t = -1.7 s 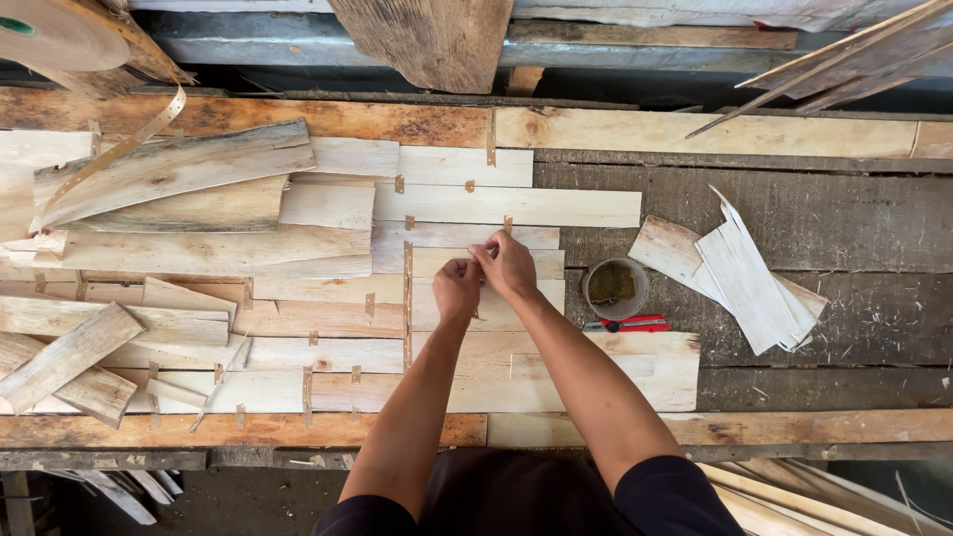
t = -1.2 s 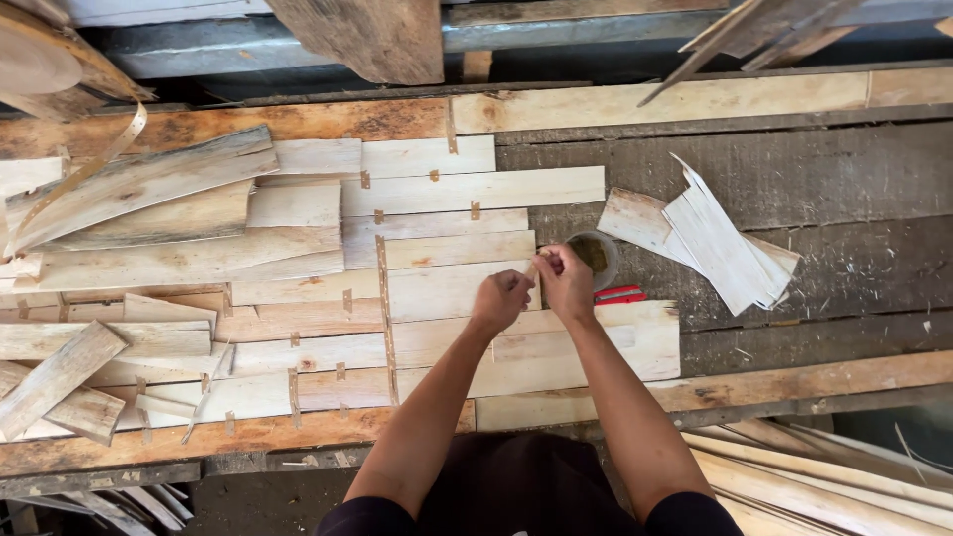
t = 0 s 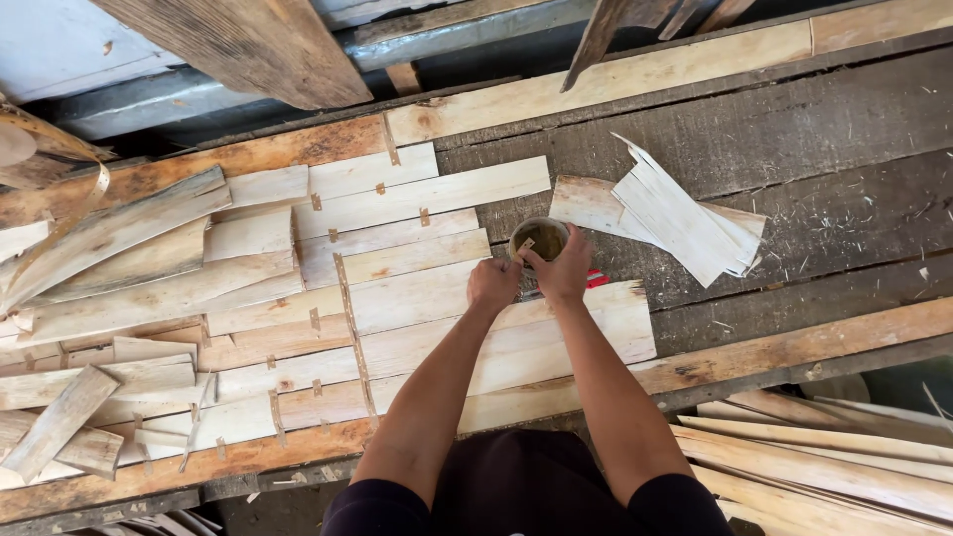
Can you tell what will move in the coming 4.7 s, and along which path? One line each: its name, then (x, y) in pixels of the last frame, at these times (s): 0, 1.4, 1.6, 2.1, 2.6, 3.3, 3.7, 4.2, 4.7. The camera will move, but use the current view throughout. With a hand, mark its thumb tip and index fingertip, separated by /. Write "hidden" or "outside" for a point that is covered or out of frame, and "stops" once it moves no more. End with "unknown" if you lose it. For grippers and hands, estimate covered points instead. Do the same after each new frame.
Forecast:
brown paper tape strip: (523, 250) (398, 265) (397, 262) (399, 263) (397, 264) (414, 269) (405, 282) (401, 290) (411, 300)
left hand: (521, 260)/(516, 279) (397, 274)/(412, 282) (397, 270)/(412, 276) (398, 269)/(413, 276) (396, 268)/(413, 277) (425, 284)/(425, 289) (403, 293)/(402, 295) (399, 296)/(397, 296) (407, 302)/(403, 311)
right hand: (520, 252)/(568, 224) (402, 244)/(406, 242) (402, 241)/(407, 240) (392, 245)/(409, 245) (390, 249)/(408, 245) (394, 254)/(412, 244) (392, 254)/(413, 240) (393, 241)/(412, 242) (453, 284)/(450, 274)

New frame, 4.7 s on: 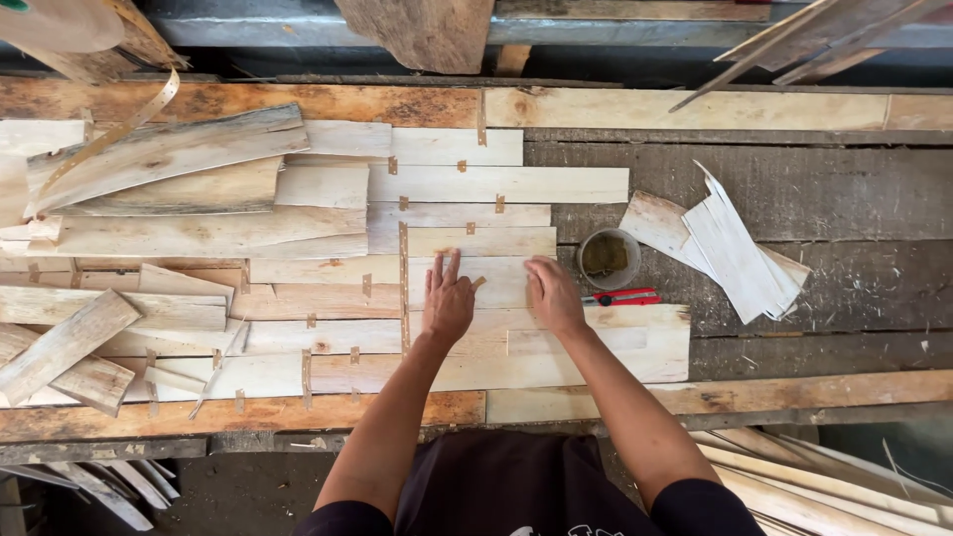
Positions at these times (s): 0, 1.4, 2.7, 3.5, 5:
brown paper tape strip: (478, 283) (606, 261) (597, 278) (489, 282) (488, 278)
left hand: (474, 285)/(466, 293) (593, 274)/(583, 284) (590, 298)/(576, 310) (490, 303)/(492, 308) (487, 296)/(492, 306)
right hand: (531, 274)/(529, 264) (617, 264)/(652, 239) (608, 250)/(635, 236) (534, 294)/(538, 291) (490, 257)/(502, 263)

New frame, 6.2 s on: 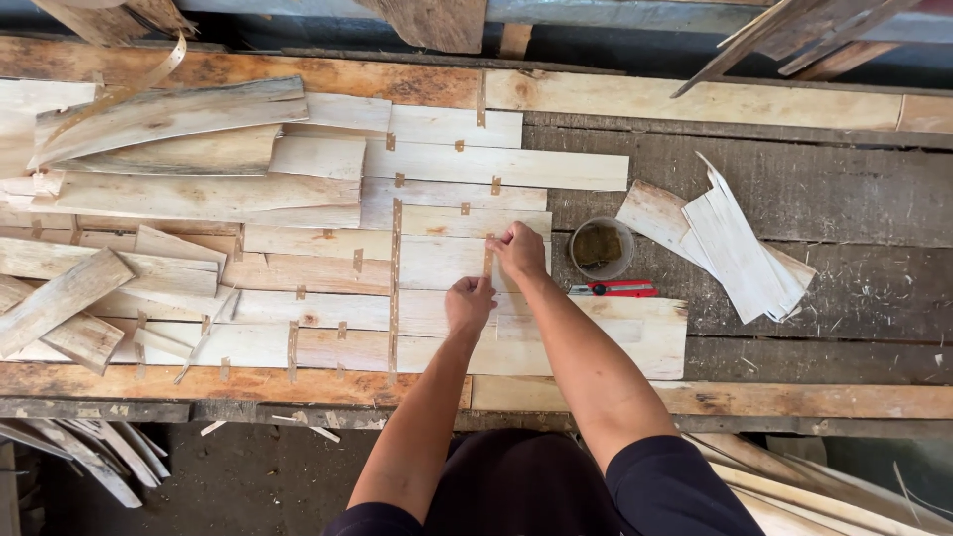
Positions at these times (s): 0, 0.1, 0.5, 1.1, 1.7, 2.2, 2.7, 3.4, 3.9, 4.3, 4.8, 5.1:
brown paper tape strip: (488, 259) (487, 260) (494, 258) (525, 304) (421, 295) (394, 307) (429, 316) (478, 316) (481, 308) stops
left hand: (486, 275)/(489, 287) (486, 275)/(490, 286) (505, 272)/(499, 281) (521, 312)/(514, 314) (428, 304)/(433, 309) (395, 316)/(399, 319) (433, 329)/(433, 329) (476, 326)/(475, 332) (482, 315)/(481, 327) stops
right hand: (484, 244)/(504, 248) (483, 244)/(504, 246) (483, 241)/(501, 244) (484, 234)/(501, 246) (489, 238)/(503, 241) (502, 326)/(504, 319) (503, 330)/(508, 323) (500, 315)/(510, 315) (490, 305)/(500, 304) (478, 290)/(497, 296) stops

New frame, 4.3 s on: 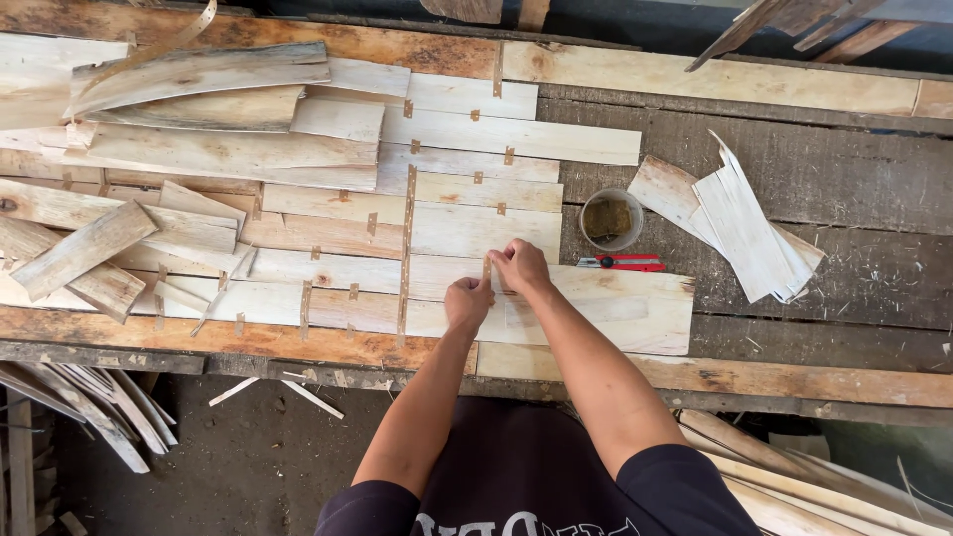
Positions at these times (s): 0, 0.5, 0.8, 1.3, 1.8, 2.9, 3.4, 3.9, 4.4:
brown paper tape strip: (485, 270) (486, 271) (486, 271) (486, 272) hidden (460, 277) (457, 276) (454, 281) (438, 292)
narrow pale veneer strip: (578, 310) (578, 310) (578, 310) (578, 310) (578, 310) (578, 310) (578, 310) (575, 317) (515, 346)
left hand: (489, 276)/(488, 291) (487, 278)/(486, 289) (486, 278)/(486, 290) (487, 276)/(486, 289) (496, 282)/(493, 285) (461, 279)/(458, 280) (457, 280)/(457, 278) (454, 286)/(453, 285) (437, 299)/(433, 295)
right hand: (489, 253)/(507, 261) (484, 253)/(507, 259) (486, 252)/(509, 259) (482, 257)/(508, 261) (480, 259)/(507, 257) (485, 251)/(509, 258) (504, 250)/(511, 254) (534, 327)/(530, 299) (505, 297)/(506, 288)

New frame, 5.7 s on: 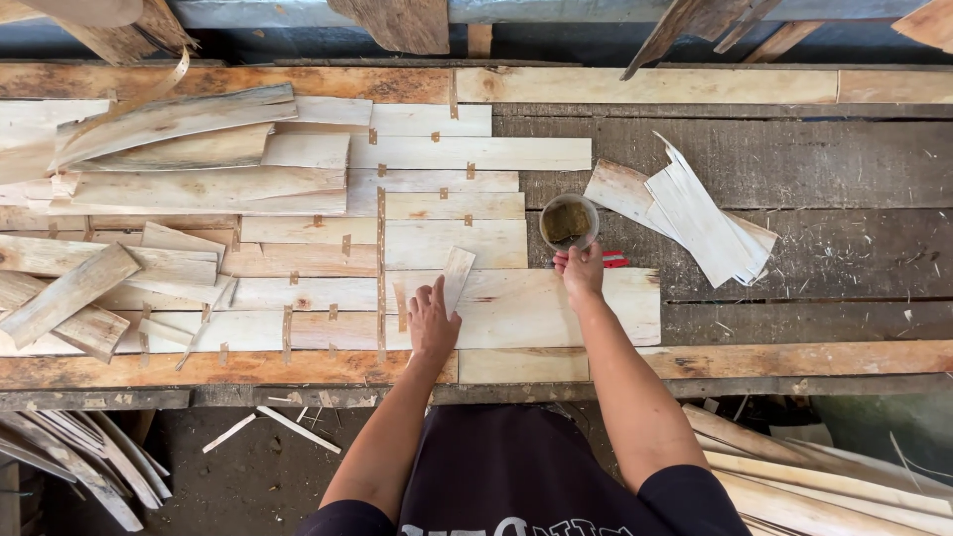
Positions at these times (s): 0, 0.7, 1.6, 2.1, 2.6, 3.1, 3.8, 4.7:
clear plastic cup with sponge: (567, 223) (445, 278) (427, 266) stops
red utility knife: (600, 259) (600, 259) (589, 264) (588, 263) (583, 262) (558, 245) (526, 240) (513, 236)
narrow pale veneer strip: (445, 302) (386, 306) (373, 312) stops
left hand: (454, 317)/(437, 275) (406, 303)/(376, 279) (430, 283)/(418, 267) (414, 264)/(394, 250) (509, 256)/(508, 232) (496, 255)/(494, 224) (494, 243)/(499, 214) (497, 235)/(495, 206)
right hand: (573, 244)/(579, 238) (466, 288)/(477, 267) (566, 272)/(566, 254) (568, 271)/(568, 254) (575, 269)/(574, 250) (558, 252)/(566, 237) (523, 250)/(534, 219) (512, 254)/(524, 216)

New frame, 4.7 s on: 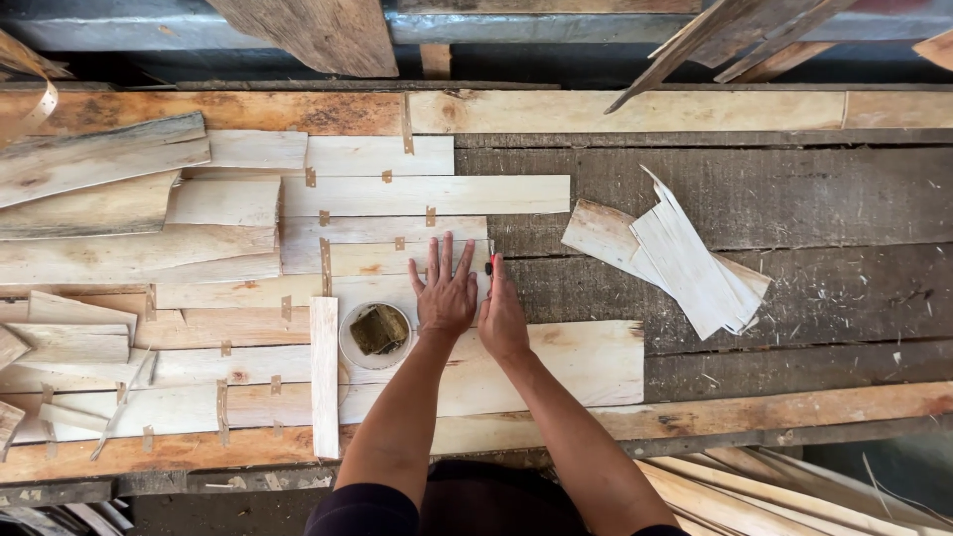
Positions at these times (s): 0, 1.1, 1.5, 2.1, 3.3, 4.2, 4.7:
red utility knife: (490, 268) (490, 276) (489, 276) (491, 275) (490, 278) (489, 289) (492, 295)
right hand: (489, 298)/(503, 255) (487, 301)/(504, 259) (483, 297)/(503, 258) (483, 298)/(506, 257) (485, 301)/(506, 260) (486, 316)/(504, 272) (489, 323)/(504, 279)

